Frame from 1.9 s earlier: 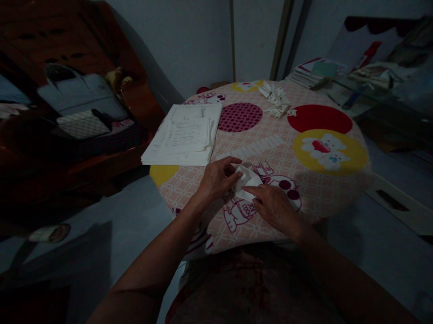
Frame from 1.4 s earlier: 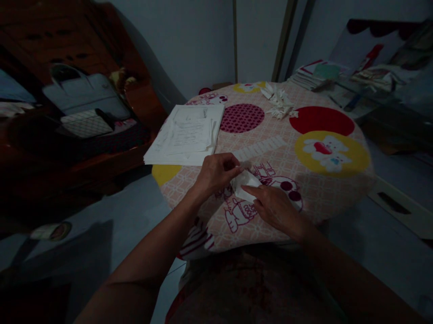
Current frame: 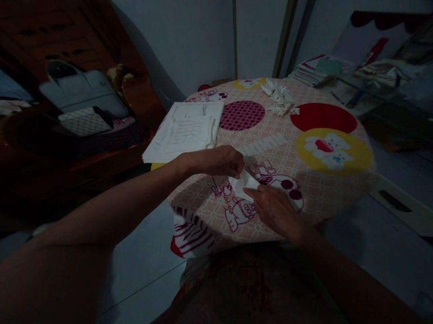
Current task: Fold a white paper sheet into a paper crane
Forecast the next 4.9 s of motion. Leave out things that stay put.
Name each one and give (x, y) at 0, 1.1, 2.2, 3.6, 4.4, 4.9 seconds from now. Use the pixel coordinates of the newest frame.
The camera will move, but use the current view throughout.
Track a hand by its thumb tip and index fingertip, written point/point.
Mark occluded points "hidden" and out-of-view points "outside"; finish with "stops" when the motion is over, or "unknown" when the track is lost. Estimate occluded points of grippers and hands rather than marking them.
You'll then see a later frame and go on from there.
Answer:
left hand: (237, 176)/(238, 178) (236, 179)/(238, 156) (234, 179)/(235, 161) (242, 192)/(251, 183) (239, 192)/(247, 184) (240, 192)/(250, 184)
right hand: (256, 201)/(245, 192) (259, 199)/(253, 194) (263, 192)/(258, 191) (261, 189)/(258, 189) (258, 189)/(257, 188) (256, 188)/(258, 189)

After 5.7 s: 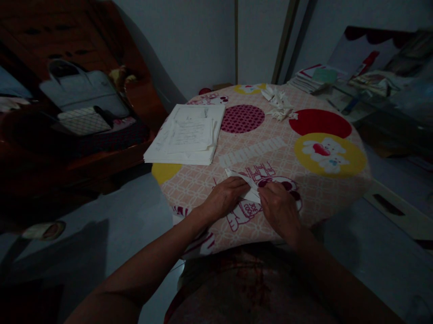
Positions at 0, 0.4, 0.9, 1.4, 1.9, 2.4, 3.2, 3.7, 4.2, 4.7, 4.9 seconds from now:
folded white paper: (250, 190) (250, 190) (249, 189) (242, 186) (242, 185) (242, 185) (243, 186) (243, 183) (243, 184) (244, 188) (245, 189)
left hand: (245, 195)/(253, 191) (244, 194)/(251, 188) (241, 191)/(244, 188) (234, 185)/(234, 185) (230, 175)/(231, 174) (227, 173)/(229, 173) (235, 173)/(229, 177) (234, 168)/(233, 176) (235, 170)/(233, 173) stops
right hand: (262, 193)/(258, 199) (262, 195)/(258, 195) (263, 199)/(259, 197) (261, 202)/(248, 194) (262, 203)/(248, 194) (261, 203)/(247, 193) (263, 201)/(249, 185) (263, 202)/(248, 188) (255, 197)/(242, 191) (239, 169)/(230, 163) (239, 169)/(231, 167)

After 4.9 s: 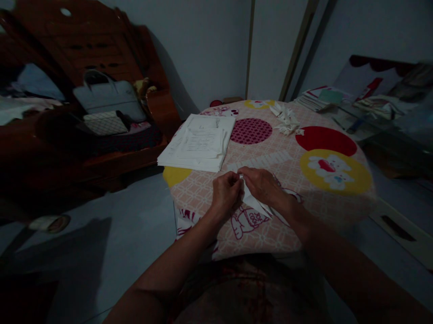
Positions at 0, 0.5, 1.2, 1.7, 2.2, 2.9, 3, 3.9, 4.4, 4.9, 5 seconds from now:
right hand: (247, 178)/(239, 176) (247, 180)/(239, 176) (244, 177)/(241, 179) (249, 185)/(245, 172) (263, 211)/(255, 210) (264, 220)/(254, 212) (264, 220)/(254, 212) (265, 219)/(254, 214) (271, 206)/(256, 208) (269, 201)/(257, 197) (265, 201)/(254, 197)

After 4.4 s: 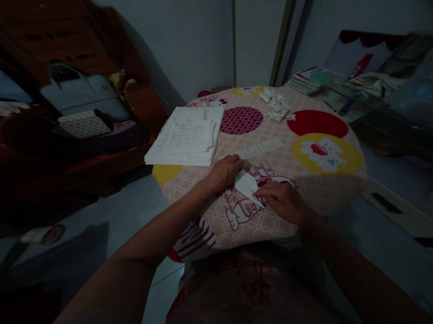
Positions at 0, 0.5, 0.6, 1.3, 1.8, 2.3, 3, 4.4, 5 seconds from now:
left hand: (236, 169)/(241, 169) (241, 194)/(248, 184) (242, 195)/(249, 184) (246, 198)/(254, 190) (251, 208)/(261, 198) (249, 207)/(262, 200) (242, 206)/(259, 201) (238, 204)/(259, 202) (243, 205)/(260, 201)
right hand: (265, 196)/(250, 198) (263, 191)/(251, 187) (259, 191)/(248, 188) (237, 168)/(238, 172) (235, 168)/(239, 172) (234, 167)/(236, 170) (235, 166)/(237, 168) (243, 167)/(237, 162) (238, 173)/(247, 174)

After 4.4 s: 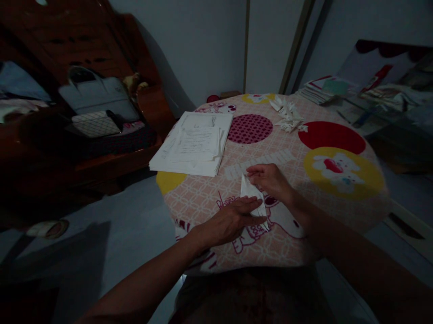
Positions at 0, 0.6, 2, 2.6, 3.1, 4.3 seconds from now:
folded white paper: (253, 194) (253, 193) (256, 201) (261, 213) (264, 221) (258, 217)
left hand: (243, 221)/(266, 220) (249, 223)/(268, 220) (258, 196)/(255, 203) (262, 208)/(256, 220) (265, 211)/(258, 222) (271, 212)/(260, 213)
right hand: (250, 180)/(244, 173) (245, 187)/(254, 189) (268, 183)/(270, 167) (277, 185)/(269, 186) (279, 185)/(282, 185) (271, 199)/(272, 213)

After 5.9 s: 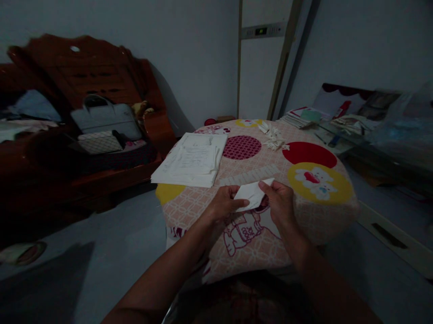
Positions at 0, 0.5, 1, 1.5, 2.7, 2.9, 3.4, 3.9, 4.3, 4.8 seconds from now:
folded white paper: (250, 196) (252, 177) (251, 175) (252, 177) (250, 177) (258, 173) (249, 181) (251, 191) stops
left hand: (253, 204)/(251, 196) (238, 172)/(241, 186) (244, 183)/(241, 190) (242, 190)/(241, 191) (246, 191)/(244, 193) (242, 195)/(244, 192) (248, 185)/(245, 186) (239, 194)/(246, 187) (245, 200)/(247, 195) (247, 198)/(247, 195)
right hand: (260, 183)/(261, 189) (263, 167)/(265, 173) (260, 166)/(261, 170) (260, 165)/(264, 171) (259, 166)/(262, 171) (267, 163)/(271, 169) (260, 172)/(261, 177) (264, 190)/(259, 188) (257, 197)/(252, 197) (256, 196)/(252, 197)

